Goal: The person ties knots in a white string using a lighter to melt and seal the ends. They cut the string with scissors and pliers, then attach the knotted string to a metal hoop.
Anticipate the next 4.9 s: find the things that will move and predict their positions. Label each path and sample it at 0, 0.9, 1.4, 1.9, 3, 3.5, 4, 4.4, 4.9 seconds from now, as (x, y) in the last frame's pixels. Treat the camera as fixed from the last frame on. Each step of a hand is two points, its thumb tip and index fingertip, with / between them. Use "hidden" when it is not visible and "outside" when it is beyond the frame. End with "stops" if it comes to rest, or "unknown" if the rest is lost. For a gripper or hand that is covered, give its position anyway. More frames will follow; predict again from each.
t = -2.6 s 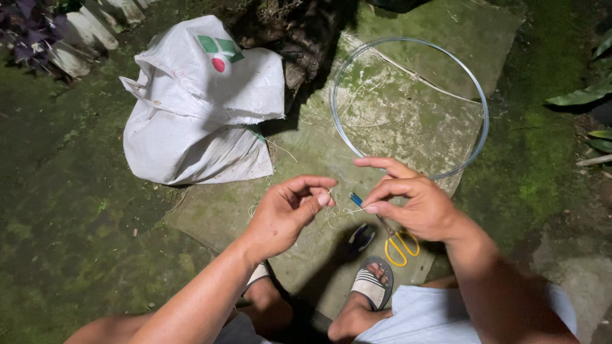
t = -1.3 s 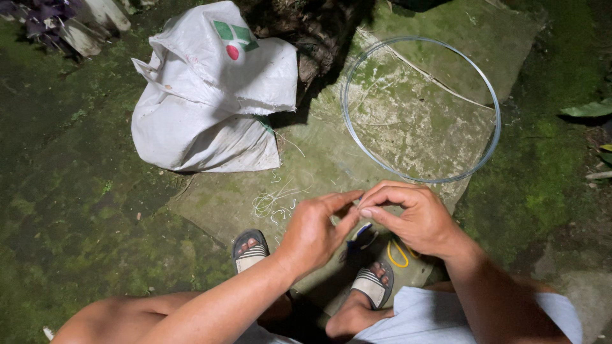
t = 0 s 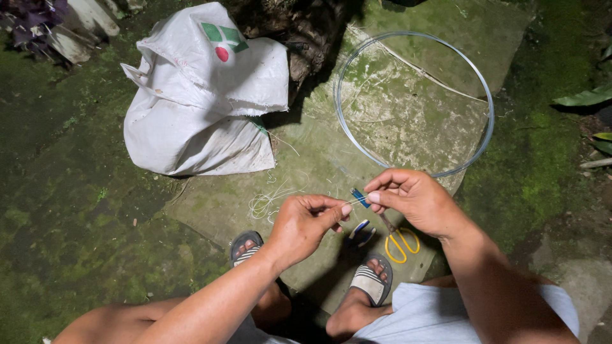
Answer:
white string: (356, 201) (355, 208) (357, 208) (356, 205) (396, 198) (380, 164) (402, 153) (404, 147) (388, 144)
left hand: (347, 210)/(350, 211) (356, 222)/(352, 190) (349, 217)/(350, 211) (349, 214)/(351, 209) (358, 214)/(362, 210) (272, 176)/(274, 176) (218, 150)/(217, 157) (188, 130)/(197, 137) (155, 111)/(166, 123)
right hand: (375, 196)/(367, 191) (364, 206)/(357, 194) (368, 208)/(363, 194) (369, 209)/(362, 198) unknown

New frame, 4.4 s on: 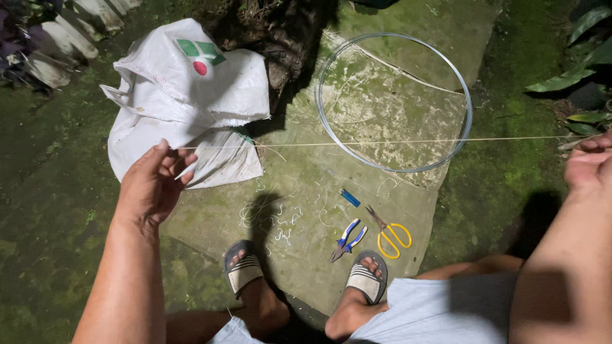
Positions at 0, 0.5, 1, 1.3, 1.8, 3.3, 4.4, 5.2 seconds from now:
white string: (378, 142) (361, 141) (348, 164) (338, 182) (320, 203) (334, 204) (331, 203) (377, 156)
left hand: (162, 143)/(172, 150) (125, 127)/(137, 138) (160, 130)/(166, 124) (211, 143)/(205, 126) (296, 180)/(289, 153) (328, 211)/(330, 205) (326, 210)/(330, 205) (293, 196)/(294, 197)
right hand: outside (592, 128)/(597, 129) (527, 118)/(526, 124) (472, 134)/(469, 135) (374, 192)/(369, 187) (342, 205)/(339, 201) (342, 204)/(335, 197) (467, 119)/(463, 120)

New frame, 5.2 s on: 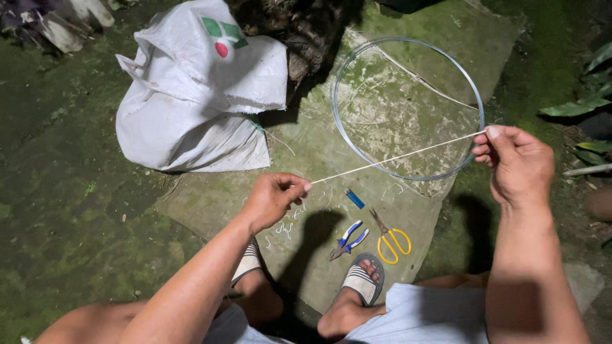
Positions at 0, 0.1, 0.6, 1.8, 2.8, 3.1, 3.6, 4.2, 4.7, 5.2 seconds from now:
white string: (397, 158) (398, 155) (397, 151) (396, 158) (367, 193) (364, 194) (360, 187) (360, 175) (345, 159) (327, 150)
yellow-handled scissors: (388, 236) (388, 236) (388, 236) (388, 236) (388, 236) (388, 236) (388, 236) (389, 233) (399, 199) (350, 208)
left hand: (308, 187)/(308, 189) (302, 181)/(303, 183) (293, 173)/(293, 180) (295, 184)/(290, 191) (361, 201)/(364, 200) (357, 199)/(360, 200) (351, 194)/(354, 196) (355, 182)/(358, 185) (338, 167)/(342, 169) (321, 160)/(323, 160)
right hand: (492, 130)/(487, 132) (501, 129)/(496, 132) (508, 131)/(502, 134) (505, 132)/(500, 133) (377, 189)/(375, 189) (377, 187)/(371, 188) (404, 190)/(411, 189) (396, 240)/(397, 236) (386, 203)/(402, 211) (351, 205)/(336, 230)

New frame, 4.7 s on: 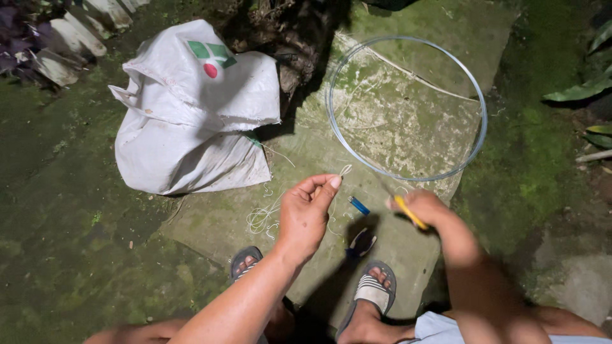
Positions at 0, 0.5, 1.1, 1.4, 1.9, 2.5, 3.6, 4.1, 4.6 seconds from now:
white string: (342, 173) (324, 166) (329, 173) (331, 173) (331, 174) (333, 175) (344, 180) (347, 181) (350, 180)
yellow-handled scissors: (404, 205) (329, 264) (324, 273) (334, 259) (356, 242) (364, 231) (409, 205) (413, 189) (413, 189)
left hand: (337, 183)/(341, 183) (319, 176)/(321, 176) (323, 183)/(325, 182) (326, 183)/(328, 183) (326, 183)/(328, 183) (328, 184)/(329, 184) (338, 189)/(339, 190) (340, 190)/(341, 192) (342, 190)/(344, 191)
right hand: (391, 208)/(408, 214) (352, 220)/(340, 247) (350, 210)/(340, 242) (354, 207)/(340, 240) (359, 204)/(350, 240) (361, 201)/(349, 240) (392, 210)/(407, 215) (381, 213)/(380, 207) (367, 206)/(363, 199)

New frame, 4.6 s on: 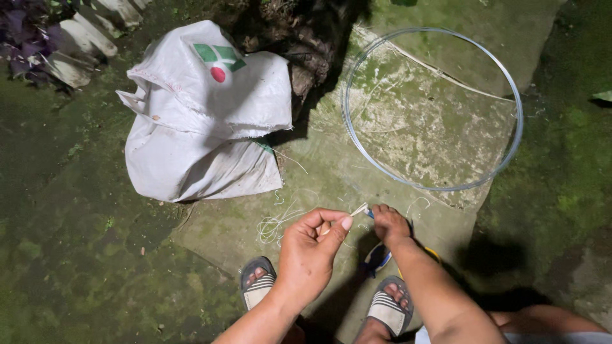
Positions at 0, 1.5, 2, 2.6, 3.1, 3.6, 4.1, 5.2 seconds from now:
white string: (357, 211) (365, 220) (364, 217) (364, 217) (361, 217) (362, 223) (363, 225) (361, 219)
blue lighter: (371, 213) (415, 261) (417, 264) (415, 260) (425, 254) (419, 255) (415, 253) (411, 254)
left hand: (347, 223)/(350, 223) (358, 236)/(360, 233) (355, 231)/(358, 229) (354, 233)/(358, 229) (351, 231)/(352, 229) (356, 236)/(357, 234) (357, 237)/(358, 234) (352, 229)/(356, 229)
right hand: (380, 218)/(377, 211) (377, 226)/(373, 221) (376, 229)/(369, 224) (376, 229)/(371, 219) (391, 222)/(380, 212) (378, 225)/(370, 216) stops

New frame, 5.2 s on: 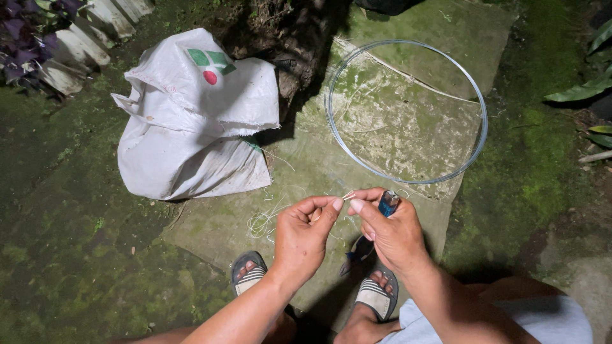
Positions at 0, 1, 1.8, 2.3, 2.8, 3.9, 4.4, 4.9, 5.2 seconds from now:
blue lighter: (388, 204) (384, 207) (382, 207) (387, 205) (388, 204) (388, 204) (383, 205) (369, 200) (377, 213)
right hand: (359, 205)/(354, 199) (357, 207)/(353, 200) (353, 209)/(353, 206) (358, 206)/(357, 200) (361, 205)/(358, 201) (360, 203)/(357, 197) (388, 186)/(365, 187) (369, 194)/(357, 188) (382, 192)/(367, 212)

